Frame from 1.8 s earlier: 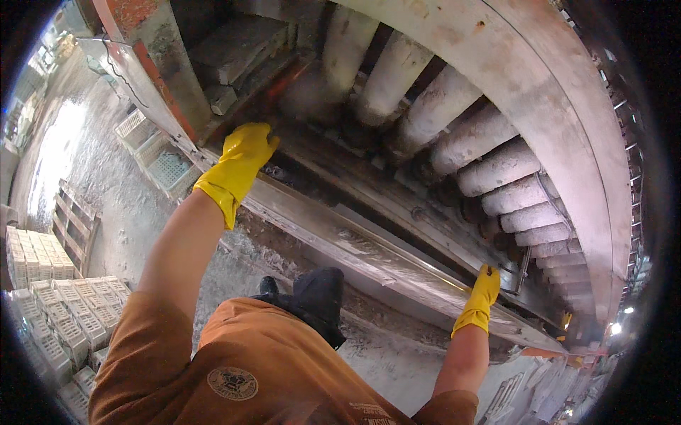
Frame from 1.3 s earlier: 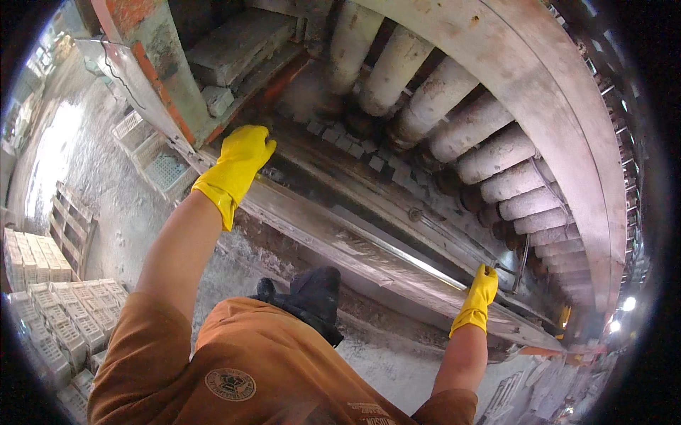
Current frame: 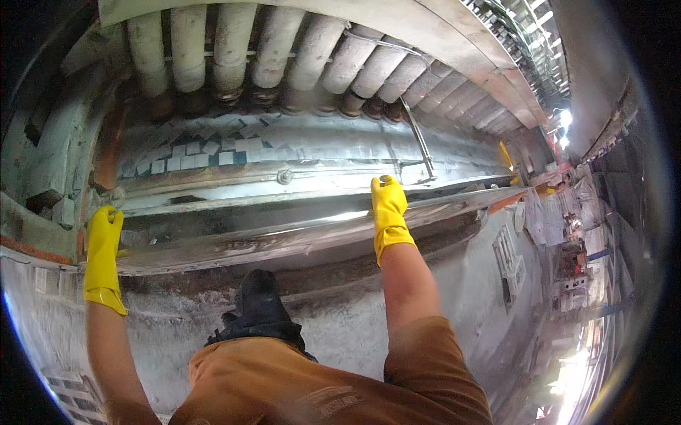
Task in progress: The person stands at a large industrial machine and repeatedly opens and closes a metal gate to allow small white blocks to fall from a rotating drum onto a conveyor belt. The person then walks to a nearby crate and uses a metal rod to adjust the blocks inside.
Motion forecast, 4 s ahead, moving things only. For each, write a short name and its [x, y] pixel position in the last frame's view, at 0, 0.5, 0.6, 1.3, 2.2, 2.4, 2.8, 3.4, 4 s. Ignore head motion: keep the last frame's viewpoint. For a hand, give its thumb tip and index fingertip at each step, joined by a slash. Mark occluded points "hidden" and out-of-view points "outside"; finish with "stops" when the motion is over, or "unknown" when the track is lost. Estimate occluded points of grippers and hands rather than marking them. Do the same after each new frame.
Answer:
left hand: [117, 214]/[110, 210] [114, 212]/[109, 208] [115, 212]/[110, 209] [112, 212]/[106, 209] [114, 212]/[107, 208] [116, 211]/[108, 206] [115, 209]/[107, 205] [114, 193]/[106, 191] [125, 207]/[121, 196]
right hand: [374, 177]/[382, 178] [373, 178]/[381, 179] [372, 178]/[381, 179] [370, 177]/[379, 177] [371, 174]/[380, 175] [374, 175]/[383, 175] [376, 172]/[383, 171] [372, 161]/[380, 162] [371, 164]/[380, 164]

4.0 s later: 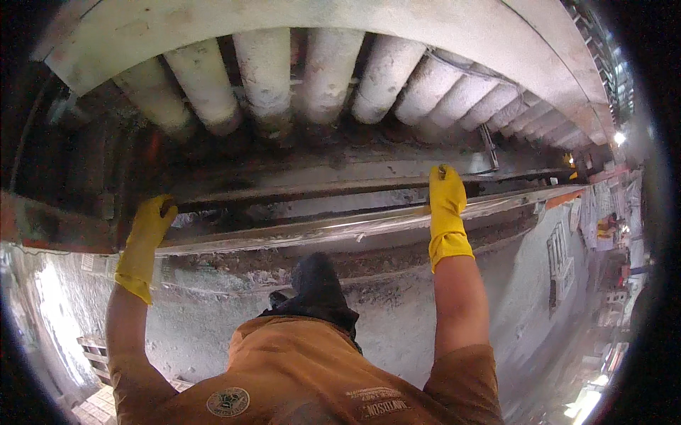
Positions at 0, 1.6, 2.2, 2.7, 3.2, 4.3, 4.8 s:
left hand: [174, 208]/[169, 196] [333, 195]/[339, 170] [326, 196]/[331, 171] [341, 200]/[341, 173] [342, 210]/[342, 184] [237, 288]/[223, 266] [235, 269]/[221, 251]
right hand: [434, 166]/[443, 165] [438, 217]/[447, 212] [440, 215]/[448, 212] [439, 215]/[446, 211] [445, 211]/[450, 209] [447, 188]/[452, 187] [445, 169]/[450, 168]

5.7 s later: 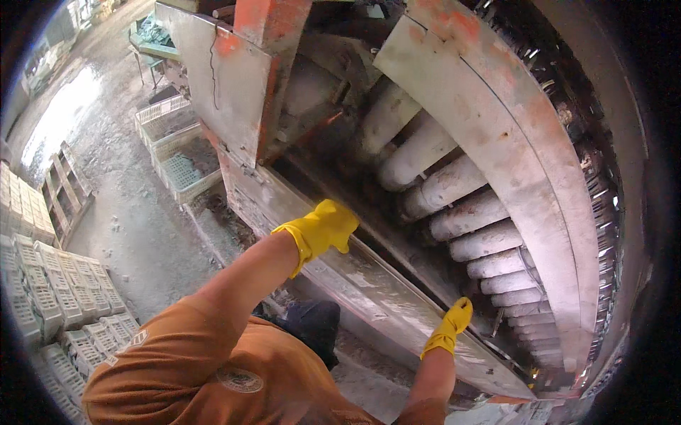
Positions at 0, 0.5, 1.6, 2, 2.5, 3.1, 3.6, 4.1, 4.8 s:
left hand: [344, 250]/[347, 228] [341, 258]/[340, 242] [317, 234]/[322, 209] [385, 303]/[401, 279] [459, 357]/[457, 347] [453, 310]/[453, 298] [469, 314]/[467, 314] [459, 327]/[458, 316] [445, 301]/[435, 294]
right hand: [465, 298]/[466, 300] [381, 300]/[395, 292] [329, 416]/[333, 414] outside [425, 424]/[431, 424] [495, 371]/[494, 371] [496, 372]/[495, 370] [494, 370]/[495, 368] [498, 364]/[497, 363]

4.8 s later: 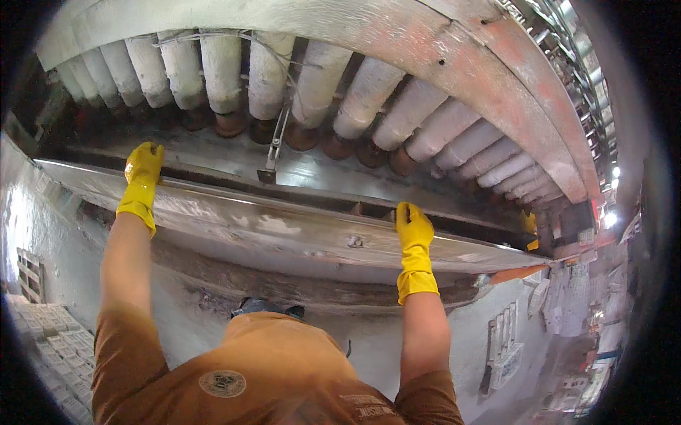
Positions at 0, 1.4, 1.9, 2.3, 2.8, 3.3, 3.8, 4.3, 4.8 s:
small square stone tile: hidden hidden [304, 162] [304, 174] [309, 175] [316, 186] [300, 182] hidden hidden
left hand: [160, 146]/[153, 147] [156, 163]/[149, 164] [154, 179]/[147, 178] [151, 198]/[144, 195] [145, 215]/[138, 212] [148, 219]/[141, 216] [147, 214]/[140, 211] [148, 198]/[141, 195] [149, 187]/[144, 186]
right hand: [401, 204]/[406, 205] [301, 161]/[313, 156] [286, 158]/[298, 166] [291, 169]/[298, 175] [303, 171]/[305, 179] [307, 190]/[317, 192] [289, 194]/[298, 185] [326, 188]/[335, 180] [424, 244]/[429, 238]

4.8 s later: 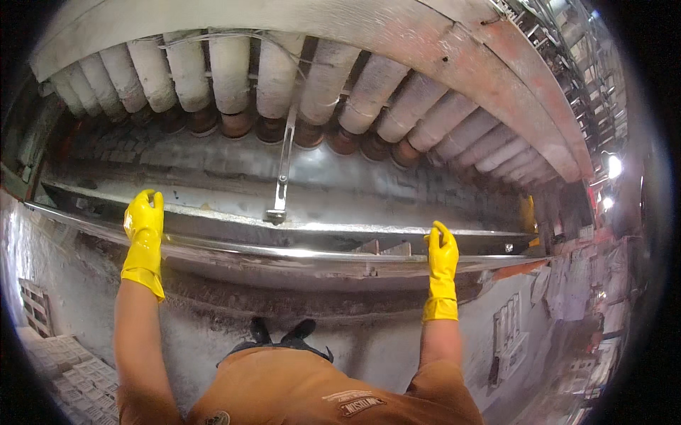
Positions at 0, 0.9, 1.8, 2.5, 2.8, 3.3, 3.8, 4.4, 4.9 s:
left hand: [157, 194]/[151, 194] [160, 160]/[151, 164] [166, 149]/[155, 150] [160, 155]/[154, 155] [200, 163]/[193, 160] [293, 210]/[294, 181] [288, 217]/[290, 183] [315, 220]/[322, 185] [242, 382]/[236, 370]
right hand: [430, 230]/[434, 224] [427, 198]/[433, 201] [425, 192]/[433, 194] [420, 186]/[431, 190] [415, 182]/[423, 189] [400, 190]/[404, 182] [376, 377]/[377, 373] [381, 364]/[384, 359] [376, 368]/[377, 367]

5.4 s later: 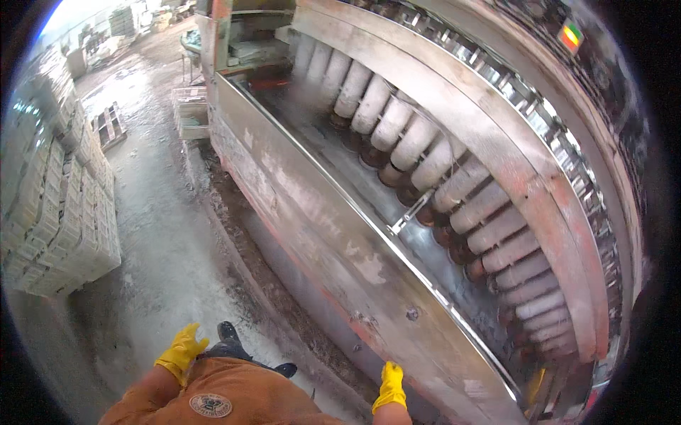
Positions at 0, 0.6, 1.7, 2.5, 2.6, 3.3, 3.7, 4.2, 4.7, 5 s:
left hand: [205, 342]/[194, 326] [151, 342]/[146, 343] [163, 212]/[160, 213] [238, 92]/[237, 88] stops
right hand: [384, 365]/[384, 366] [386, 230]/[403, 224] [379, 194]/[382, 206] [353, 192]/[356, 203] [352, 193]/[356, 204] [346, 202]/[348, 213] [345, 210]/[344, 220] [348, 220]/[350, 230] [347, 224]/[349, 234] [346, 215]/[347, 225]

